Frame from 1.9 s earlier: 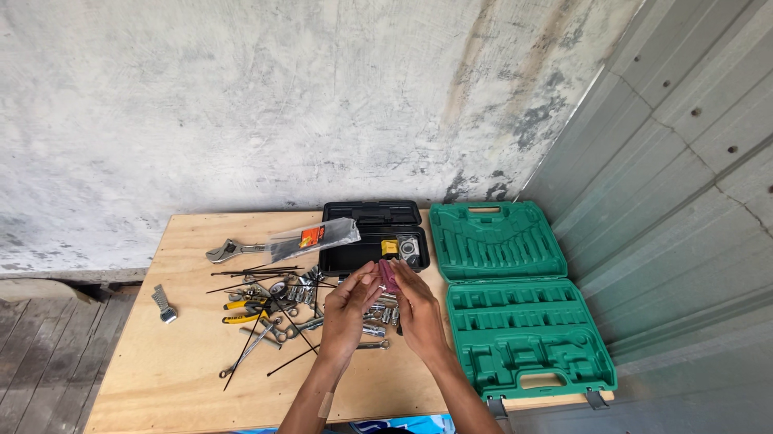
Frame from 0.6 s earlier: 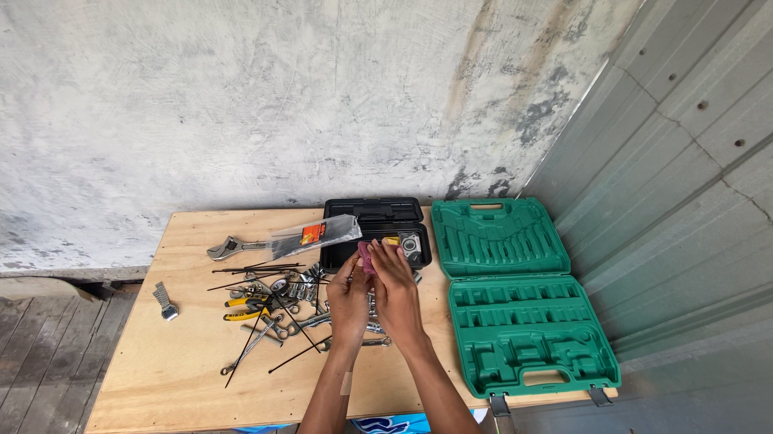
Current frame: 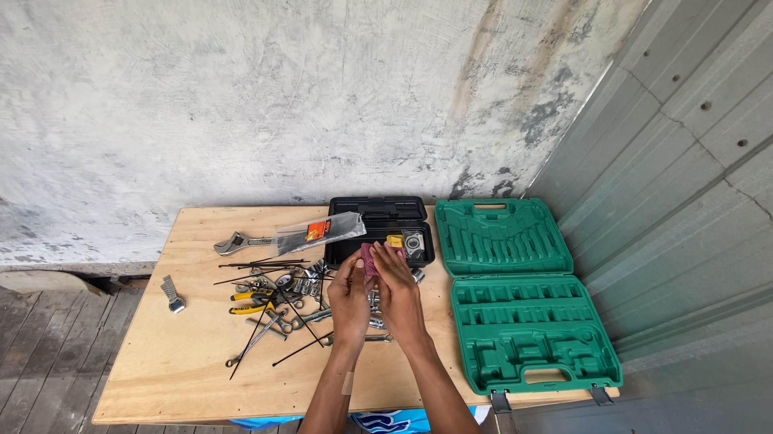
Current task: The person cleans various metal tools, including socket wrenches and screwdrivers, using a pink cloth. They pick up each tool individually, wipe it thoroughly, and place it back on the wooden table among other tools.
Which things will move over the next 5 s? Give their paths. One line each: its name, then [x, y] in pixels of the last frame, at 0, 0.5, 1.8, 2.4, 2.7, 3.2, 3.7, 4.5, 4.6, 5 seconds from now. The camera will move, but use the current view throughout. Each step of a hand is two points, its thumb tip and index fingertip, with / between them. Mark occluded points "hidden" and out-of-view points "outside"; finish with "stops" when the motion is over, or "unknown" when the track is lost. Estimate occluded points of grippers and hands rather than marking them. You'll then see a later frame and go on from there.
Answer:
pink cloth: [368, 259] [405, 271] [388, 263] [414, 273] [412, 264] [429, 253] [384, 267] [380, 267] [375, 268] [409, 277]
left hand: [360, 263]/[369, 253] [357, 268]/[369, 256] [366, 274]/[362, 255] [372, 268]/[371, 250] [376, 275]/[371, 252] [365, 263]/[370, 254] [363, 262]/[370, 253] [367, 266]/[378, 252] [364, 263]/[372, 249] [349, 257]/[362, 246]
right hand: [382, 276]/[373, 249] [416, 261]/[408, 257] [398, 277]/[394, 248] [428, 264]/[418, 257] [409, 265]/[410, 253] [432, 262]/[433, 249] [398, 279]/[388, 254] [390, 280]/[386, 250] [390, 284]/[380, 255] [417, 272]/[410, 264]

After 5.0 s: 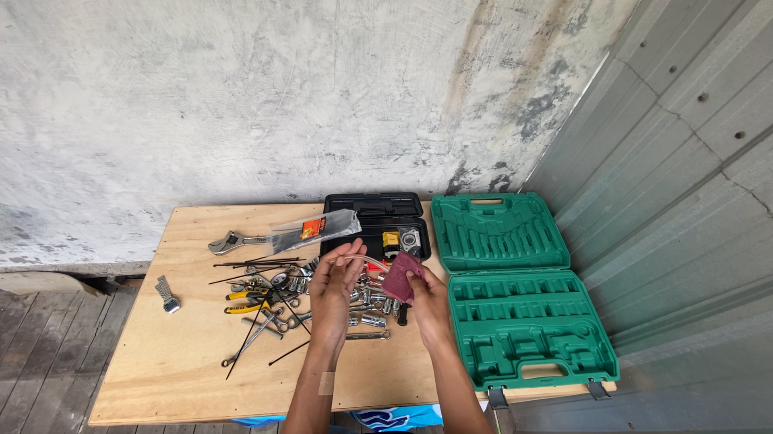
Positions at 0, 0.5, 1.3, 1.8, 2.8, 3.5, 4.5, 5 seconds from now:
pink cloth: [402, 276] [397, 273] [371, 273] [383, 265] [400, 262] [413, 282] [411, 316] [416, 320]
thin curved metal piece: [366, 259] [372, 260] hidden hidden [376, 266] [385, 272] [399, 295] [374, 268]
left hand: [340, 258]/[353, 247] [355, 261]/[369, 263] [377, 274]/[388, 277] [360, 276]/[370, 263] [367, 275]/[355, 252] [379, 278]/[375, 265] [394, 296]/[390, 280] [362, 270]/[362, 261]
right hand: [410, 271]/[403, 263] [395, 271]/[396, 253] [389, 283]/[367, 266] [401, 273]/[385, 253] [416, 272]/[404, 246] [421, 283]/[418, 267] [413, 303]/[420, 284] [392, 268]/[391, 260]

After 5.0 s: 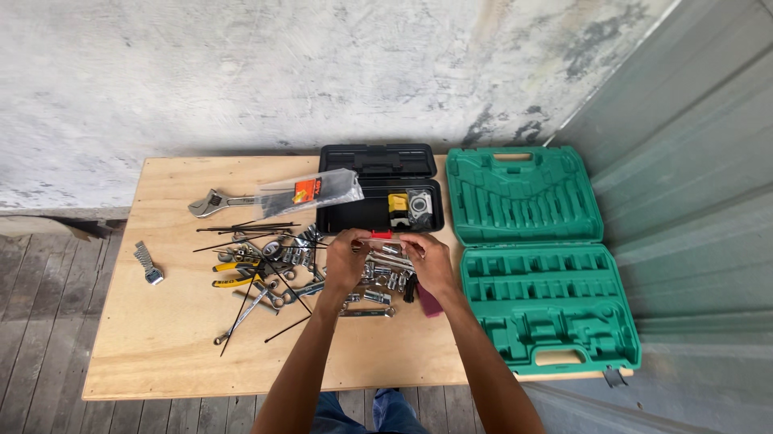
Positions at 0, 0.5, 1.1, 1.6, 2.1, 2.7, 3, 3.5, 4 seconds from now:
thin curved metal piece: [382, 240] [359, 214] [360, 224] [352, 223] stops
round-faced metal wristwatch: [272, 248] [272, 248] [272, 248] [272, 248] [272, 248] [272, 248] [262, 237] [324, 239] [396, 260]
left hand: [367, 244]/[368, 234] [337, 216]/[341, 214] [336, 224]/[339, 227] [321, 218]/[324, 217] [234, 252]/[237, 247] [245, 255]/[245, 251] [257, 248]/[245, 227] [327, 251]/[315, 226] [401, 277]/[395, 249]
right hand: [403, 244]/[402, 234] [378, 214]/[373, 209] [377, 221]/[375, 221] [376, 214]/[371, 209] [295, 235]/[294, 232] [270, 248]/[268, 242] [263, 244]/[261, 237] [333, 244]/[329, 240] [428, 276]/[421, 263]

